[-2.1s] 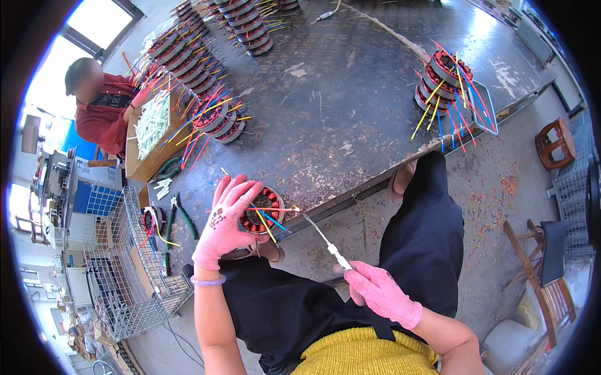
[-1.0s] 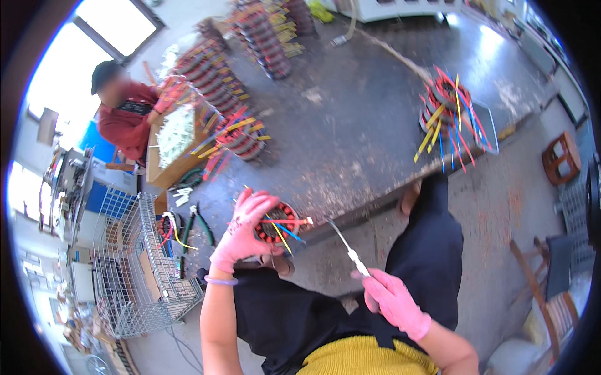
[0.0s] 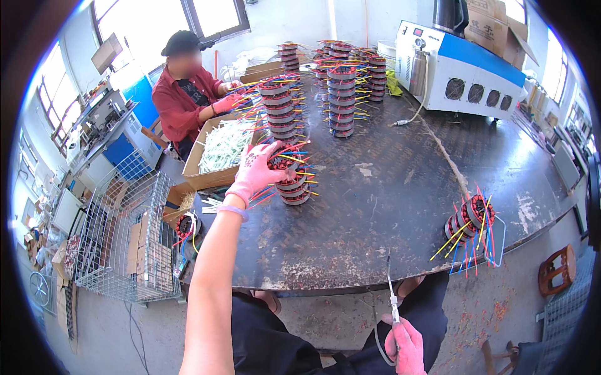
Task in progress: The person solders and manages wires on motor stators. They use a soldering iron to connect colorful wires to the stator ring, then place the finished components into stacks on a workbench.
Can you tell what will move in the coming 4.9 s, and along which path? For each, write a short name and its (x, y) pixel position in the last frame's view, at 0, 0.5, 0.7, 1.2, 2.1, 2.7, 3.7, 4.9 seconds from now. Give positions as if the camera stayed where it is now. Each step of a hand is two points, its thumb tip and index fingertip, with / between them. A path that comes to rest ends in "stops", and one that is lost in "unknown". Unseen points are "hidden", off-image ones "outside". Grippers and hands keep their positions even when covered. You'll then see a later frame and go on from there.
slim metal soldering torch: (394, 307) (391, 307) (390, 309) (389, 313) (408, 313) (419, 324) (388, 335) (392, 335)
left hand: (291, 177)/(280, 142) (294, 186)/(282, 145) (289, 193)/(289, 144) (291, 191)/(282, 143) (348, 211)/(351, 197) (351, 249)/(358, 246) (320, 329)/(323, 318) (324, 326)/(327, 316)
right hand: (398, 322)/(391, 339) (395, 324)/(379, 319) (395, 326)/(379, 320) (393, 330)/(378, 324) (409, 330)/(395, 323) (421, 342)/(406, 335) (392, 352)/(378, 346) (394, 349)/(380, 353)

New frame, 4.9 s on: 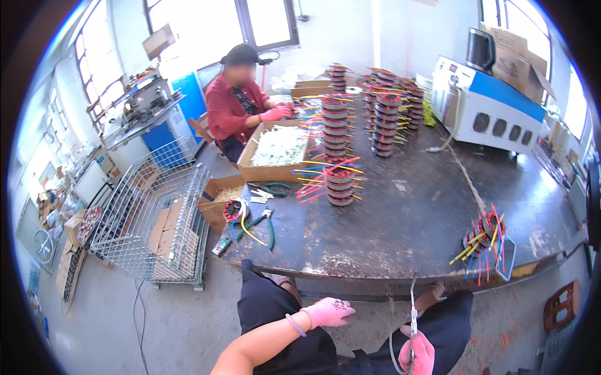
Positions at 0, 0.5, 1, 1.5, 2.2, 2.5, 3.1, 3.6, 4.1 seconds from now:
slim metal soldering torch: (414, 320) (468, 319) (493, 322) (493, 322) (494, 318) (494, 318) (484, 315) (477, 317) (407, 314)
stator ring with colored wires: (492, 227) (492, 227) (492, 227) (489, 222) (486, 222) (478, 219) (440, 203) (443, 198) (327, 257)
short stack of wired stators: (477, 241) (477, 241) (477, 241) (476, 238) (478, 235) (472, 233) (444, 217) stops
left hand: (348, 319)/(350, 311) (434, 267)/(430, 256) (461, 246)/(456, 251) (459, 255)/(455, 230) (474, 255)/(470, 223) (464, 250)/(463, 216) (414, 185)/(412, 172) (453, 217)/(447, 183) (324, 275)/(343, 240)
right hand: (416, 332)/(403, 337) (468, 336)/(453, 328) (493, 336)/(479, 329) (492, 336)/(477, 329) (495, 332)/(480, 327) (495, 331)/(479, 326) (486, 326)/(470, 322) (476, 332)/(462, 325) (411, 329)/(397, 326)

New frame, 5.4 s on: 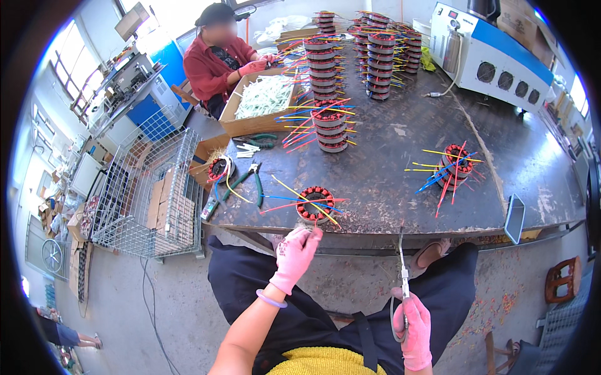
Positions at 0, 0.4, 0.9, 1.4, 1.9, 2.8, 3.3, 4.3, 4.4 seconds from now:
slim metal soldering torch: (405, 281) (406, 281) (402, 282) (402, 278) (403, 278) (396, 278) (387, 282) (371, 289) (371, 286)
stator ring with colored wires: (316, 204) (316, 204) (316, 204) (316, 204) (316, 204) (325, 213) (322, 214) (330, 211) (329, 208)
left hand: (318, 230)/(311, 245) (318, 236)/(303, 243) (308, 228)/(313, 246) (317, 228)/(319, 241) (307, 233)/(300, 198) (331, 234)/(331, 184) (324, 237)/(330, 191) (327, 232)/(336, 188) (328, 231)/(335, 186)
right hand: (410, 298)/(393, 294) (410, 297)/(394, 292) (407, 297)/(395, 313) (406, 294)/(390, 288) (409, 292)/(392, 297) (399, 292)/(386, 299) (386, 301)/(379, 294) (372, 305)/(362, 300) (373, 302)/(362, 299)

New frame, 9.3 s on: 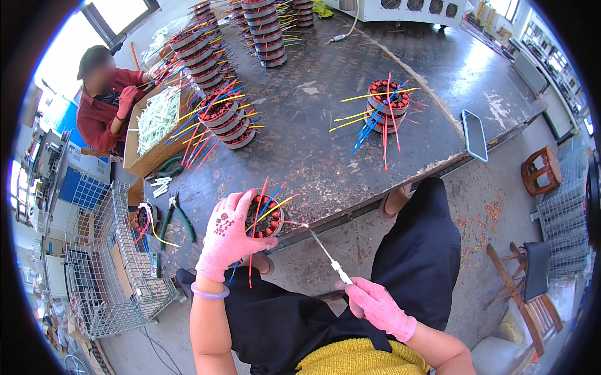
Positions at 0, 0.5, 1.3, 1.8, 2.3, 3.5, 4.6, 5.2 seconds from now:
left hand: (271, 242)/(253, 191) (270, 242)/(253, 190) (269, 241)/(253, 189) (270, 242)/(253, 190) (270, 242)/(252, 191) (271, 242)/(252, 190) (269, 246)/(269, 195) (268, 247)/(267, 195)

